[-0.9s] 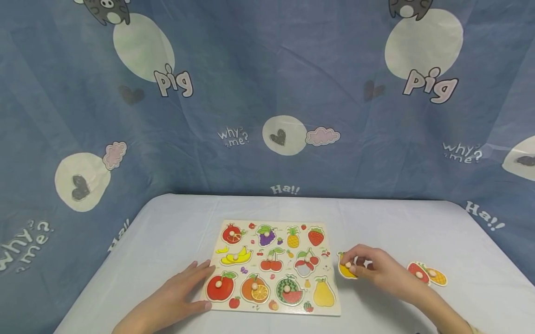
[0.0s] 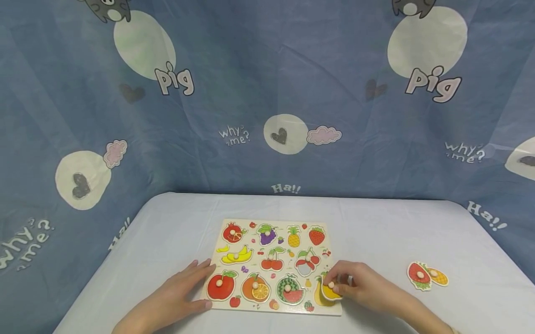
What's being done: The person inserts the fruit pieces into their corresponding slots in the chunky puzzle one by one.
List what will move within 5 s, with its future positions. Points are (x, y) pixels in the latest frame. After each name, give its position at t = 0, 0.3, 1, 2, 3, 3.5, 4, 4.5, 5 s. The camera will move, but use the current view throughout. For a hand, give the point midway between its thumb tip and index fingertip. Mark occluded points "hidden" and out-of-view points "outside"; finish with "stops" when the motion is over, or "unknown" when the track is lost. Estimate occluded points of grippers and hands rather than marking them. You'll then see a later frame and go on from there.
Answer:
red strawberry puzzle piece: (420, 276) (420, 276) (420, 276) (420, 276) (420, 276) (420, 276) (419, 276) (418, 277) (410, 280)
right hand: (320, 286) (315, 290) (313, 293) (337, 287) (389, 284) (407, 280) (410, 275) (406, 277) (399, 279)

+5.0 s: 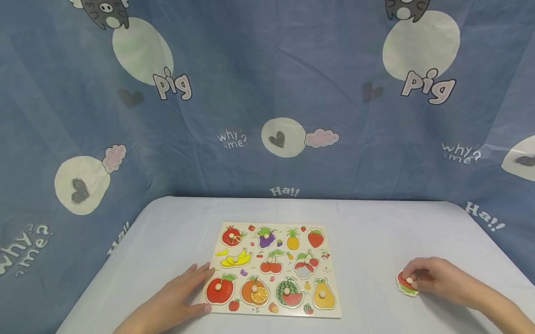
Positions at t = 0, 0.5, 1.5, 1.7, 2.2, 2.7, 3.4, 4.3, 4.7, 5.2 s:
red strawberry puzzle piece: (408, 282) (392, 278) (366, 267) (360, 264) (347, 258) (337, 251) (326, 240) (316, 239) stops
right hand: (398, 281) (384, 278) (360, 268) (353, 266) (341, 258) (329, 252) (317, 240) (307, 238) stops

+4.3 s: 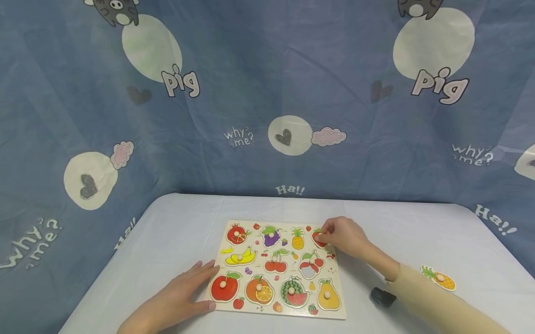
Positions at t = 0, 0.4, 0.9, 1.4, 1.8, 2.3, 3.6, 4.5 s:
right hand: (312, 237) (312, 238) (312, 237) (313, 237) (319, 234) (333, 237) (394, 256) (423, 273)

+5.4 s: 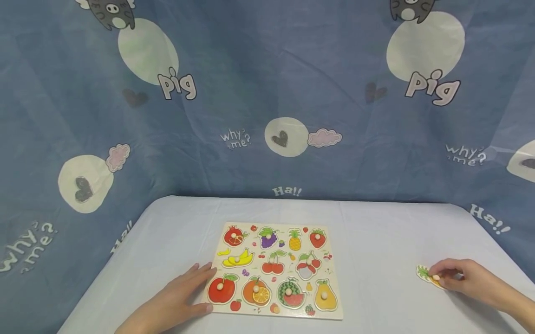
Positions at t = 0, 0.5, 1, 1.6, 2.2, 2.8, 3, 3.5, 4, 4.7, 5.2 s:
pineapple puzzle piece: (433, 276) (434, 276) (423, 271) (404, 266) (387, 265) (369, 263) (363, 263) (350, 262) (336, 258) (321, 247) (311, 241)
right hand: (426, 278) (426, 276) (415, 271) (395, 267) (377, 265) (359, 263) (353, 263) (341, 261) (327, 258) (311, 248) (302, 241)

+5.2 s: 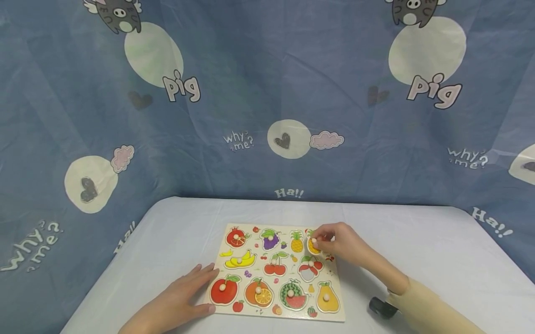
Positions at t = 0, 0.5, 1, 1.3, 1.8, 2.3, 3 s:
pineapple puzzle piece: (313, 242) (303, 241) (298, 240) stops
right hand: (304, 243) (294, 240) (289, 239) (287, 241) (286, 241) (286, 240) (294, 246)

